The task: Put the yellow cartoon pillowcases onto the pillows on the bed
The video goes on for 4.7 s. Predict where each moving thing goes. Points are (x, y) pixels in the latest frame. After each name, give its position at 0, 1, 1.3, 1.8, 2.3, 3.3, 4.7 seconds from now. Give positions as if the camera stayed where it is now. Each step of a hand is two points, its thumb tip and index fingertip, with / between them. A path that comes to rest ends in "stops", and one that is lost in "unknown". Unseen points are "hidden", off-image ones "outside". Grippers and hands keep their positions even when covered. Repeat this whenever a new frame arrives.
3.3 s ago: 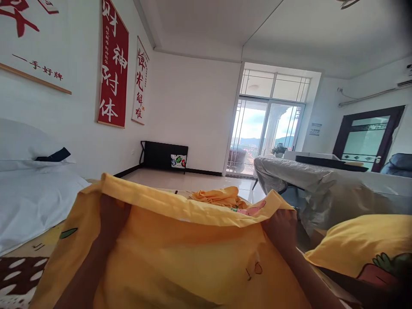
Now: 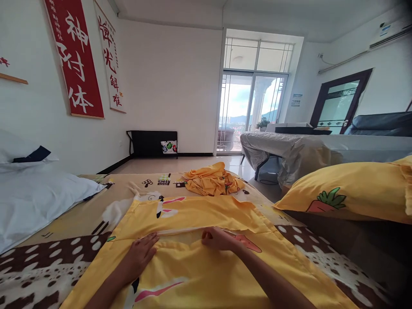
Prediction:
yellow cartoon pillowcase with rabbit print: (190, 253) (197, 259) (197, 257) (194, 255) (195, 255) (195, 248) (194, 244)
left hand: (155, 249)/(159, 240) (157, 253)/(160, 238) (160, 255)/(162, 239) (133, 300)/(144, 273) (111, 271)/(120, 250) (156, 206)/(156, 200) (137, 216)/(137, 210)
right hand: (207, 244)/(204, 242) outside (208, 302)/(205, 300) (242, 276)/(235, 254) (267, 244)/(267, 231) (222, 197)/(223, 197) (249, 211)/(250, 204)

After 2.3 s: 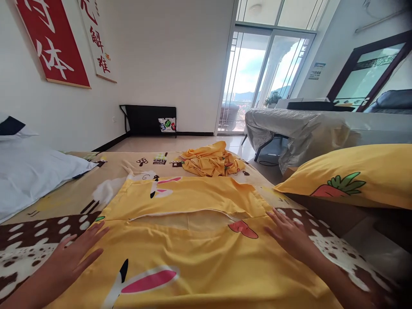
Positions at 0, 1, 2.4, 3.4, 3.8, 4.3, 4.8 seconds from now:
yellow cartoon pillowcase with rabbit print: (188, 236) (189, 225) (188, 223) (186, 228) (187, 226) (186, 224) (191, 216)
left hand: (98, 251)/(108, 230) (150, 186)/(150, 180) (129, 196)/(130, 189) (116, 217)/(122, 207) (139, 221)/(150, 209) (192, 214)/(193, 199) (184, 189)/(187, 187)
right hand: (265, 226)/(265, 213) (220, 177)/(221, 177) (248, 192)/(249, 186) (253, 205)/(254, 196) (231, 209)/(227, 201) (193, 247)/(185, 228) (190, 246)/(183, 233)

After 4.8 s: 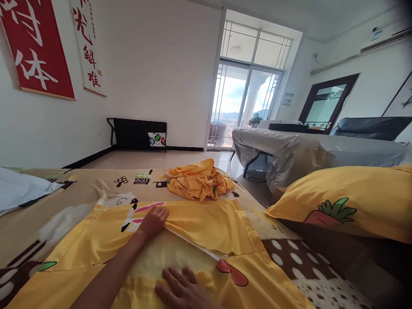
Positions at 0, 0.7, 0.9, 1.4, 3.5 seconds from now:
yellow cartoon pillowcase with rabbit print: (171, 257) (173, 263) (173, 261) (175, 263) (165, 265)
left hand: (165, 218)/(170, 213) (168, 227)/(169, 227) (164, 218)/(167, 220) (175, 240)/(175, 219) (118, 240)/(115, 227)
right hand: outside/(157, 288) (209, 241)/(205, 247) (207, 246)/(203, 251) (207, 243)/(203, 245) (194, 267)/(185, 253)

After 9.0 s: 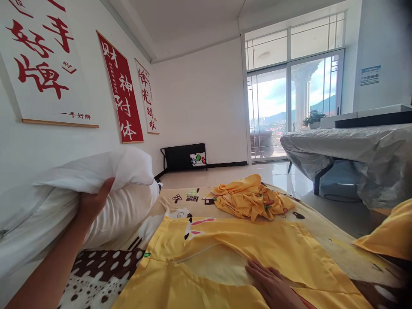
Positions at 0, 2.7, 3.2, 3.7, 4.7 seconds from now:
yellow cartoon pillowcase with rabbit print: (222, 270) (222, 270) (222, 270) (222, 270) outside
white pillow with navy corner: (71, 193) (249, 244) (257, 237) (287, 237) (280, 234)
left hand: (115, 176)/(110, 169) (182, 242)/(182, 246) (186, 236)/(182, 211) (188, 230)/(185, 239) (187, 235)/(186, 238)
right hand: (251, 280)/(243, 267) (198, 229)/(196, 189) (197, 199)/(202, 194) (209, 245)/(200, 247) (204, 265)/(201, 246)

